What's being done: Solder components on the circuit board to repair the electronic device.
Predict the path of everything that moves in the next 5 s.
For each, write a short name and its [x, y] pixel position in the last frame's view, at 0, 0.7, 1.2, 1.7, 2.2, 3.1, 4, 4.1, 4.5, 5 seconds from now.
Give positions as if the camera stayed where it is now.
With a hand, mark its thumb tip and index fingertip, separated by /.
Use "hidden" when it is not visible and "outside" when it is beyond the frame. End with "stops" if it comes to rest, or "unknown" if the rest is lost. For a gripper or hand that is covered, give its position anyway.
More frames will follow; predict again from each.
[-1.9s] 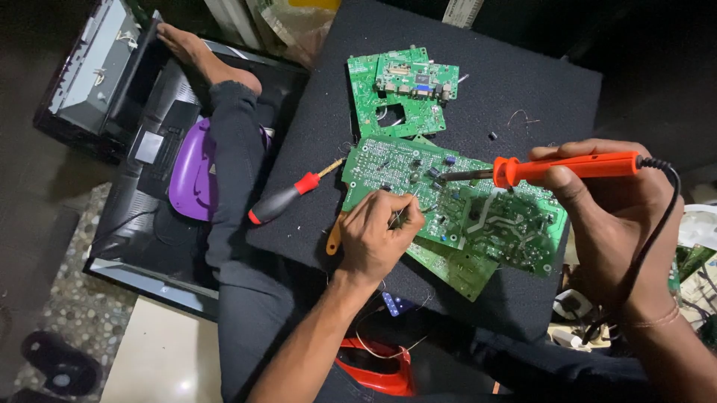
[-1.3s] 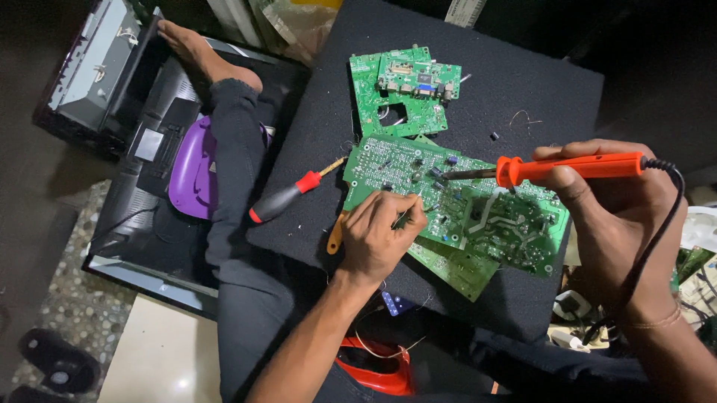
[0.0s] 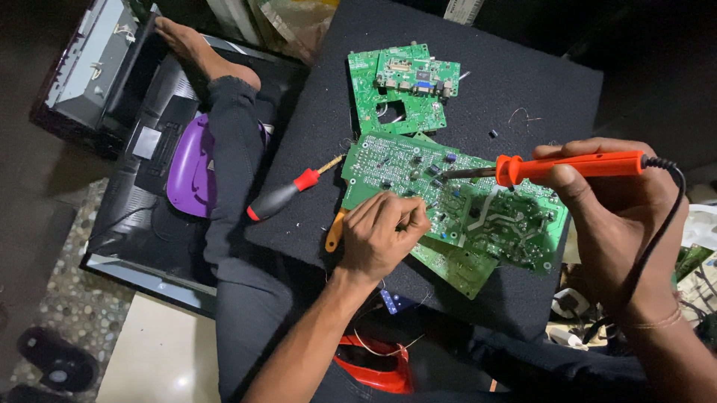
thin solder wire: [426, 201] [426, 199] [426, 199] [426, 198] [426, 198] [427, 198] [435, 200] stops
left hand: [412, 195]/[413, 208] [413, 194]/[412, 212] [413, 194]/[414, 212] [410, 194]/[413, 212] [409, 193]/[413, 214] [415, 194]/[415, 211] [432, 206]/[430, 199] [436, 208]/[433, 202] stops

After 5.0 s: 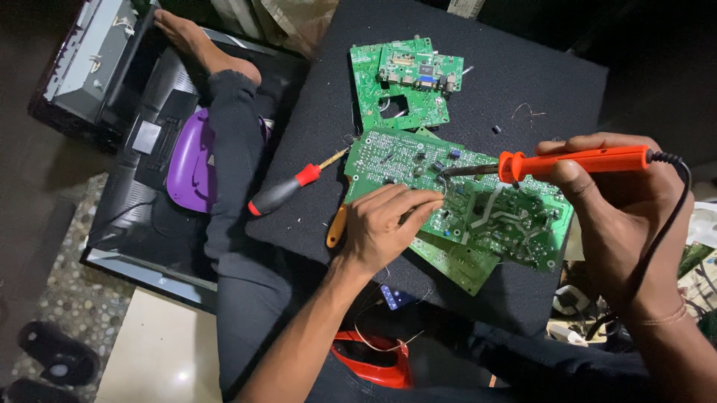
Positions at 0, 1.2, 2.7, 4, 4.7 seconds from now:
thin solder wire: [444, 196] [436, 188] [435, 186] stops
left hand: [441, 203]/[440, 197] [433, 198]/[432, 189] [430, 198]/[429, 189] [429, 196]/[429, 186] [426, 193]/[426, 185]

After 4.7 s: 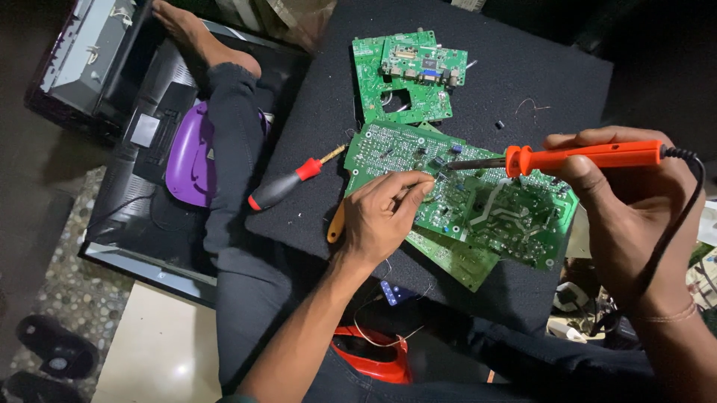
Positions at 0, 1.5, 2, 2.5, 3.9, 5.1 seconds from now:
right hand: [566, 155]/[582, 141] [565, 154]/[580, 144] [570, 156]/[575, 143] [566, 153]/[572, 146] [565, 156]/[579, 142] [557, 153]/[564, 144]

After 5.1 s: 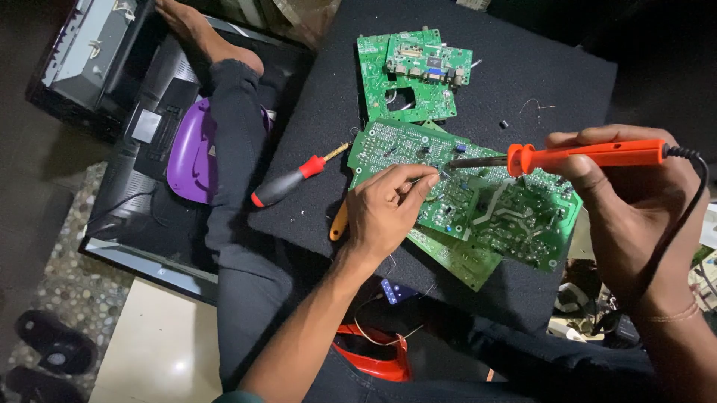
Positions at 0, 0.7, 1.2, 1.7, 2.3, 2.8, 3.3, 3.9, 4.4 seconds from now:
thin solder wire: [439, 172] [435, 174] [391, 253] stops
left hand: [434, 180]/[434, 176] [434, 179]/[436, 169] [425, 181]/[425, 154] [431, 180]/[437, 154] [434, 165]/[438, 156] [438, 158]/[435, 153] [439, 161]/[440, 150] [443, 164]/[448, 151] [443, 165]/[447, 153]
right hand: [564, 152]/[571, 144] [560, 152]/[564, 143] [559, 158]/[571, 137] [553, 153]/[561, 135] [557, 153]/[562, 137] [556, 153]/[560, 136] [560, 149]/[560, 138] [563, 148]/[557, 138] [573, 151]/[579, 134]

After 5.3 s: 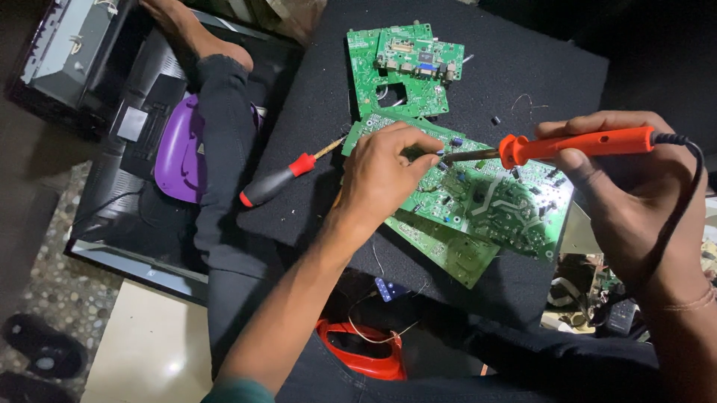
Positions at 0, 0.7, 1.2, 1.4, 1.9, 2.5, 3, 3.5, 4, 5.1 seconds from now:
right hand: [556, 147]/[557, 132] [559, 148]/[559, 135] [557, 148]/[557, 136] [558, 149]/[565, 134] [560, 149]/[563, 136] [558, 145]/[563, 134] [559, 150]/[566, 136] [560, 150]/[562, 140] [560, 148]/[565, 141] [565, 157]/[567, 147]

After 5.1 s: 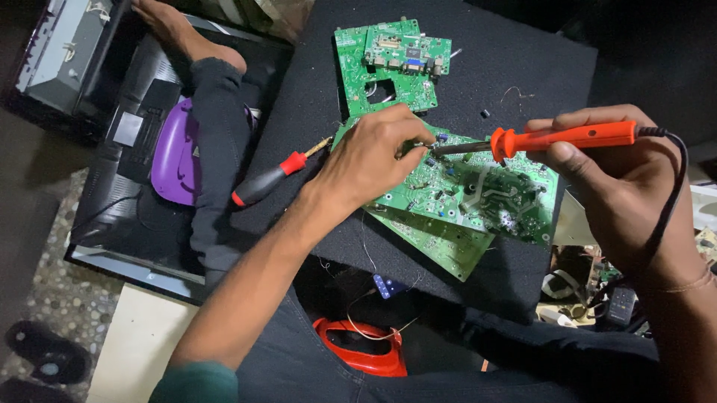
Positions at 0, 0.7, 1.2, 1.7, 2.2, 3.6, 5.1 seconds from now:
orange soldering iron: [543, 140] [545, 144] [544, 143] [546, 140] [552, 129] [565, 130] [569, 130]
left hand: [424, 149]/[432, 142] [423, 154]/[433, 141] [425, 155]/[433, 146] [429, 152]/[435, 143] [424, 151]/[432, 144] [417, 151]/[428, 150] [411, 159]/[427, 155]
right hand: [549, 144]/[551, 134] [549, 151]/[550, 132] [550, 149]/[557, 130] [556, 141]/[560, 129] [569, 116]/[560, 124] [578, 113]/[569, 124] [585, 116]/[578, 117]

